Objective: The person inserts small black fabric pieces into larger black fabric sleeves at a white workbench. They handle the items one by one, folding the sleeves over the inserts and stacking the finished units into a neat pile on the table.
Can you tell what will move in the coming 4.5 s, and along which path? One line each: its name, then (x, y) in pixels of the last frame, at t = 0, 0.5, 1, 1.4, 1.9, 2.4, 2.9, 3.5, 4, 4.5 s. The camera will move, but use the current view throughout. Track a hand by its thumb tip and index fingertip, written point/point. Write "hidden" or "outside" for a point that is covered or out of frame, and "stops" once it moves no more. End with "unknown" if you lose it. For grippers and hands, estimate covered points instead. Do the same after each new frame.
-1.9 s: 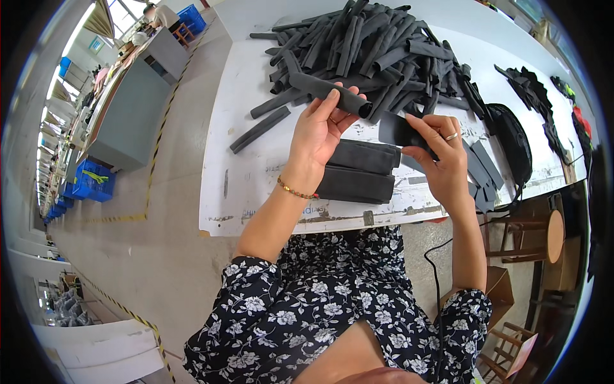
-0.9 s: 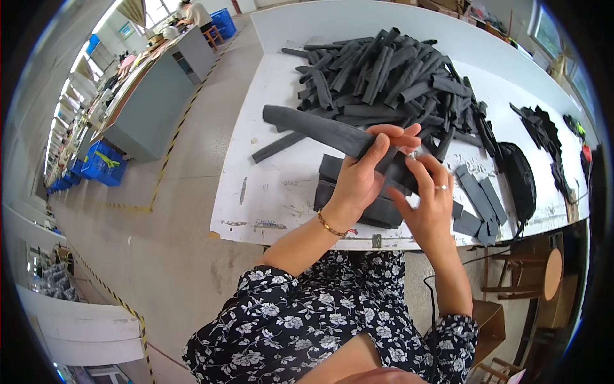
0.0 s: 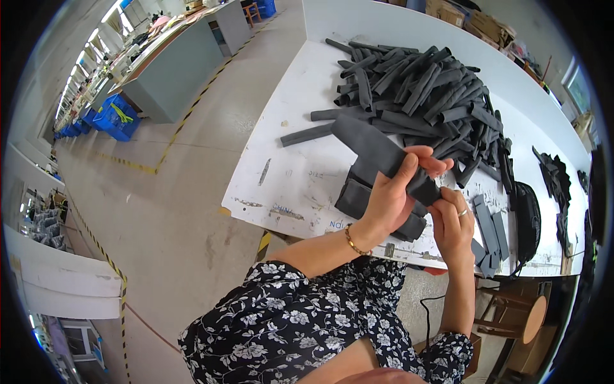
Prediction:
black fabric sleeve: (384, 157) (383, 164) (395, 176) (398, 180) (400, 178) (402, 167) (408, 172) (387, 209) (382, 213) (382, 213)
left hand: (409, 157)/(428, 150) (412, 172)/(436, 166) (371, 157)/(376, 155) (375, 163)/(382, 158) (377, 163)/(385, 156) (371, 149)/(376, 144) (376, 150)/(378, 152) (360, 191)/(351, 182) (368, 163)/(375, 151) (360, 149)/(361, 142)
right hand: (430, 206)/(437, 204) (425, 204)/(433, 203) (435, 214)/(442, 212) (435, 218)/(442, 215) (436, 218)/(443, 215) (461, 194)/(458, 190) (438, 193)/(438, 193) (419, 226)/(433, 214) (437, 206)/(446, 198) (445, 201)/(449, 205)

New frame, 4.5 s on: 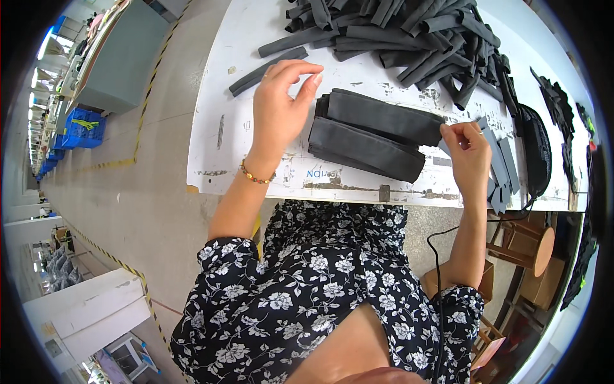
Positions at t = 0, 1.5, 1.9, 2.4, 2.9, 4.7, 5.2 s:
black fabric sleeve: (261, 73) (261, 73) (261, 73) (261, 73) (271, 72) (354, 62) (340, 56)
flat black insert strip: (455, 156) (455, 156) (455, 156) (455, 156) (454, 155) (431, 119) (429, 112)
left hand: (319, 78)/(319, 69) (386, 129)/(404, 89) (388, 129)/(407, 105) (389, 124)/(405, 96) (262, 75)/(257, 74) (377, 63)/(367, 53) (399, 86)/(358, 45)
right hand: (444, 128)/(449, 133) (463, 125)/(436, 114) (439, 130)/(415, 142) (436, 138)/(431, 132) (457, 169)/(458, 161) (427, 131)/(439, 113) (420, 125)/(446, 95)

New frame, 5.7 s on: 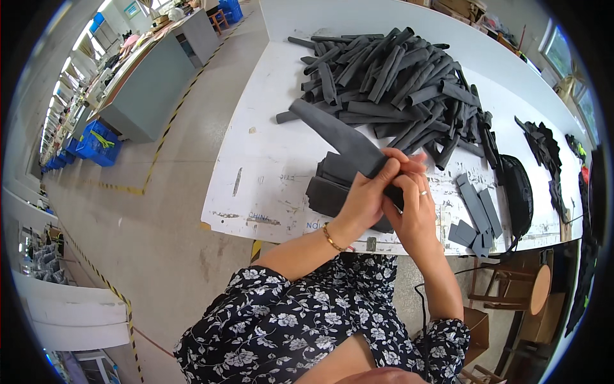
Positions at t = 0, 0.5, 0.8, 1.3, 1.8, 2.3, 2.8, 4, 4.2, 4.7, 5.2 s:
black fabric sleeve: (347, 144) (350, 153) (350, 159) (368, 165) (371, 172) (374, 163) (386, 168) (366, 208) stops
black fabric sleeve: (290, 116) (290, 116) (290, 116) (290, 116) (290, 116) (290, 116) (290, 116) (290, 116) (313, 111) (274, 95) (274, 108)
left hand: (392, 158)/(405, 156) (365, 136)/(381, 127) (374, 155)/(394, 148) (333, 144)/(342, 130) (338, 153)/(342, 147) (335, 148)/(339, 139) (337, 143)/(341, 138) (307, 149)/(301, 144) (303, 112)/(300, 104) (268, 99)/(270, 101) (267, 112)/(281, 108)
right hand: (386, 198)/(396, 179) (398, 200)/(407, 188) (400, 201)/(406, 196) (409, 202)/(415, 196) (416, 208)/(420, 202) (405, 195)/(423, 187) (437, 176)/(435, 176) (418, 206)/(426, 201) (476, 213)/(478, 212) (462, 247)/(468, 234) (466, 210)/(470, 203)

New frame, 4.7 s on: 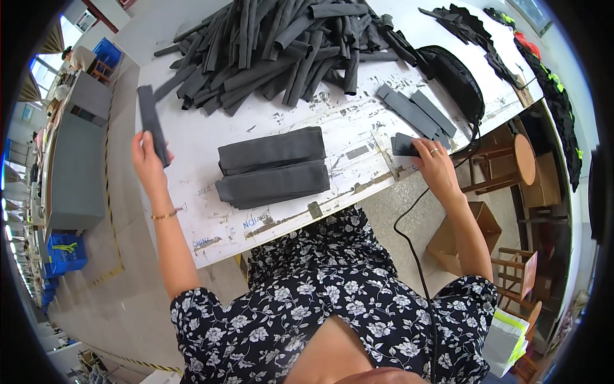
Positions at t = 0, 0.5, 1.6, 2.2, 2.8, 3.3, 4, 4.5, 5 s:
black fabric sleeve: (153, 125) (155, 138) (242, 134) (231, 130) (227, 131) (204, 147) (210, 144) (229, 146) (228, 160)
left hand: (147, 133)/(152, 132) (149, 147)/(161, 134) (244, 132)/(256, 122) (229, 126)/(240, 112) (241, 132)/(238, 107) (239, 142)/(217, 111) (263, 133)/(279, 125) (224, 131)/(242, 106) (247, 151)/(270, 128)
right hand: (416, 159)/(416, 143) (403, 119)/(404, 110) (315, 118)/(320, 113) (323, 147)/(305, 128) (325, 130)/(308, 118) (309, 146)/(296, 117) (289, 168)/(285, 152) (307, 164)/(310, 154) (301, 171)/(303, 167)

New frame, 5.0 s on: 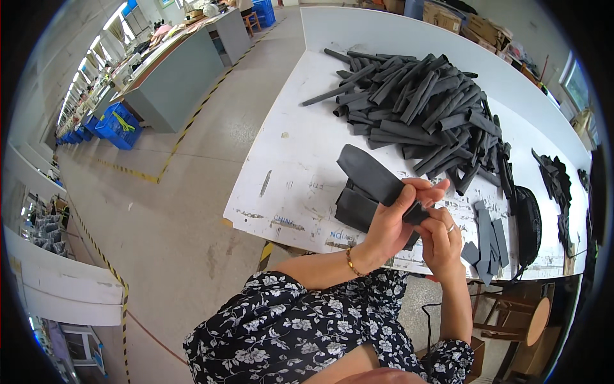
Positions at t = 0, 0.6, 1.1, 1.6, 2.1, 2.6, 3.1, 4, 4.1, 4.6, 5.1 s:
black fabric sleeve: (380, 182) (395, 189) (403, 196) (401, 196) (398, 183) (398, 191) (371, 159) (386, 220) stops
black fabric sleeve: hidden hidden hidden hidden hidden hidden hidden hidden (414, 132) (408, 122) (363, 129)
left hand: (405, 188)/(425, 185) (368, 167)/(371, 164) (376, 164)/(384, 163) (374, 164)/(377, 161) (352, 154)/(355, 152) (357, 161)/(359, 157) (324, 139)/(327, 139) (382, 117)/(381, 112) (403, 123)/(402, 117) (396, 124)/(389, 119) (356, 125)/(366, 126)
right hand: (417, 225)/(424, 223) (420, 228)/(430, 225) (428, 231)/(437, 229) (429, 230)/(438, 230) (446, 213)/(447, 211) (443, 199)/(441, 200) (473, 213)/(470, 207) (470, 221)/(474, 219) (479, 241)/(483, 238) (478, 261)/(491, 246) (480, 238)/(480, 232)

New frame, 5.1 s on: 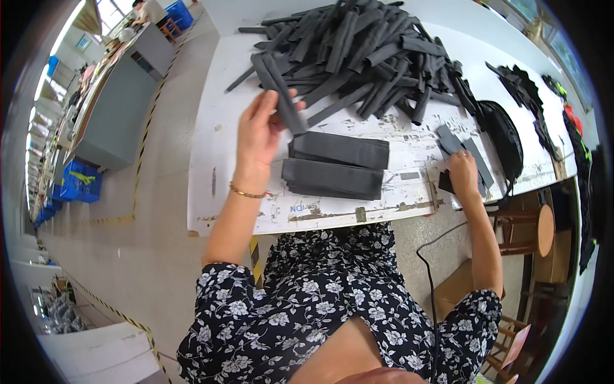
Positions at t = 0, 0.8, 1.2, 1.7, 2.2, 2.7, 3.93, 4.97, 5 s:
black fabric sleeve: (279, 93) (324, 120) (316, 116) (320, 122) (280, 135) (299, 130) (316, 153) (341, 153) (341, 153)
flat black insert strip: hidden (407, 144) (384, 159) (393, 146) (373, 160) hidden hidden hidden hidden
left hand: (271, 92)/(284, 89) (324, 116)/(327, 104) (315, 104)/(329, 107) (325, 114)/(332, 111) (348, 139)/(365, 109) (345, 131)/(365, 128) (327, 141)/(350, 131) (295, 141)/(292, 137) (293, 139)/(293, 135)
right hand: (455, 164)/(454, 158) (411, 160)/(413, 137) (410, 177)/(401, 150) (409, 161)/(399, 138) (367, 174)/(375, 137) (364, 173)/(365, 153) (380, 184)/(383, 181) (392, 178)/(396, 177) (392, 179)/(396, 177)

